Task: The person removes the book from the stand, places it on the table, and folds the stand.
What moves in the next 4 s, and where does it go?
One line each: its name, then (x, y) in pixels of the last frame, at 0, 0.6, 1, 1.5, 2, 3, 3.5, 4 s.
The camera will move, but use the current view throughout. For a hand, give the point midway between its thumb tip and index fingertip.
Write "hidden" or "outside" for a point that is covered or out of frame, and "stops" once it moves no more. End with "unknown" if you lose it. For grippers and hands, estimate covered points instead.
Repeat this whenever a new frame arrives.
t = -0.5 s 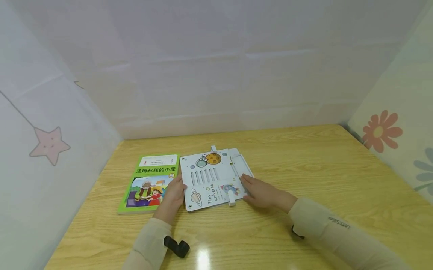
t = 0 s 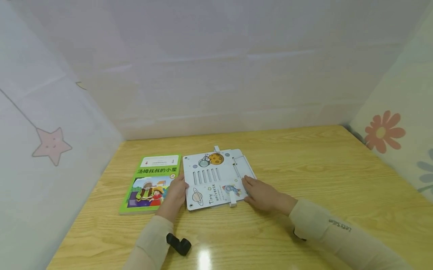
right hand: (249, 191) (249, 191) (250, 192) (242, 189) (233, 198) (233, 196) (233, 196) (234, 164)

